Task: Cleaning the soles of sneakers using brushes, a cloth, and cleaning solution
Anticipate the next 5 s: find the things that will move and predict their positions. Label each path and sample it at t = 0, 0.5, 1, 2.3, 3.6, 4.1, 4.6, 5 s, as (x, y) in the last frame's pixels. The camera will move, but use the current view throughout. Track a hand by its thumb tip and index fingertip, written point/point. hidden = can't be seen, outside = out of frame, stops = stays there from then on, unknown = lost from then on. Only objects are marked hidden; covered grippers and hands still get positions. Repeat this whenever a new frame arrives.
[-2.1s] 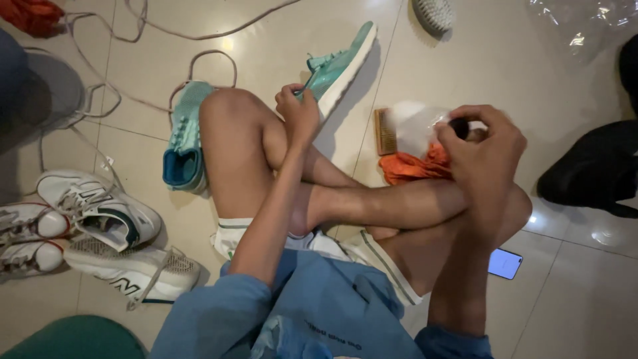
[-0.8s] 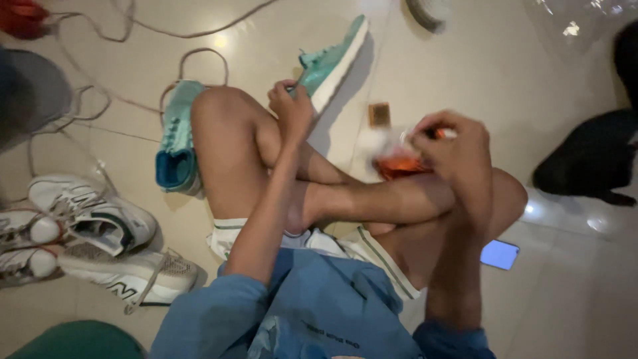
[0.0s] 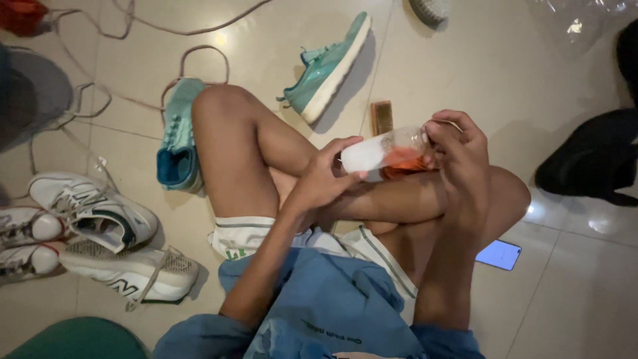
clear bottle of white cleaning solution: (387, 153) (377, 159) (358, 157) (362, 154) (369, 165) (436, 122) (423, 126) (421, 125)
black bottle cap: (439, 134) (370, 119) (337, 124) (328, 131) (332, 164) (315, 147) (300, 132) hidden
orange cloth: (409, 163) (409, 163) (409, 163) (409, 163) (409, 163) (467, 155) (487, 145) (487, 145)
left hand: (367, 176)/(361, 136) (324, 158)/(324, 141) (310, 147)/(317, 140) (318, 152)/(316, 128) (345, 157)/(329, 175) (320, 135)/(318, 146) (302, 124)/(304, 134) (301, 126)/(305, 133)
right hand: (427, 129)/(434, 118) (362, 171)/(371, 151) (355, 174)/(364, 148) (389, 160)/(388, 147) (378, 154)/(379, 148) (404, 126)/(436, 115) (425, 135)/(432, 118) (429, 135)/(433, 119)

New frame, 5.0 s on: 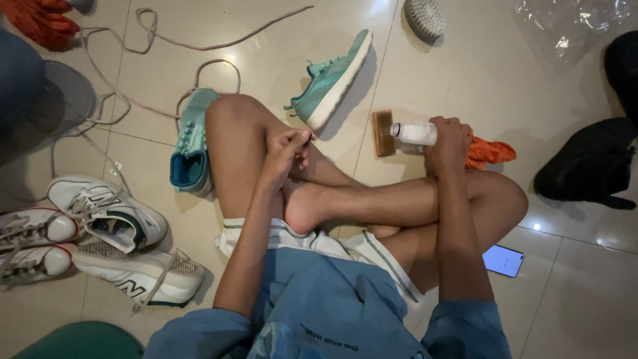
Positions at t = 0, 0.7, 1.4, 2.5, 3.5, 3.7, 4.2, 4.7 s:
clear bottle of white cleaning solution: (422, 134) (420, 133) (420, 131) (419, 130) (418, 121) stops
left hand: (307, 131)/(312, 138) (308, 133)/(312, 137) (309, 134)/(314, 137) (309, 134)/(314, 136) (309, 134)/(313, 137) (309, 134)/(313, 137) (310, 135)/(313, 137) (382, 124)/(373, 105)
right hand: (429, 142)/(432, 127) (428, 147)/(431, 125) (426, 146)/(430, 123) (427, 147)/(429, 121) (429, 134)/(431, 114) (430, 135)/(432, 115) (422, 135)/(432, 117) (397, 134)/(423, 113)

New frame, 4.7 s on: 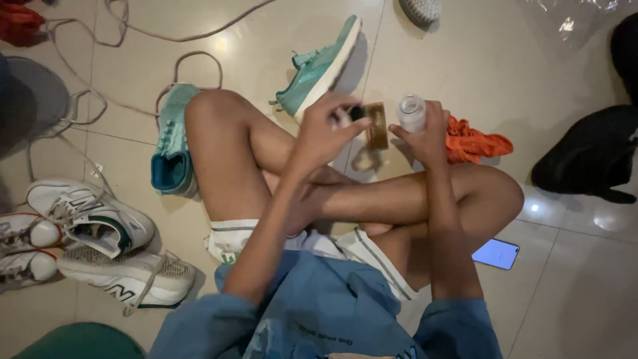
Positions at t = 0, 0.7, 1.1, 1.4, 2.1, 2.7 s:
clear bottle of white cleaning solution: (413, 117) (415, 119) (410, 123) (410, 126) (425, 107) (443, 92)
black bottle cap: (356, 114) (411, 104) (411, 110) (416, 110) (435, 89) (466, 85)
left hand: (369, 124)/(359, 103) (408, 112)/(417, 93) (409, 118)/(421, 103) (420, 119)/(426, 107) (401, 109)/(403, 72) (322, 109)/(303, 71)
right hand: (387, 129)/(414, 107) (388, 130)/(407, 111) (393, 129)/(410, 113) (399, 131)/(410, 111) (407, 116)/(436, 96) (444, 125)/(457, 120)

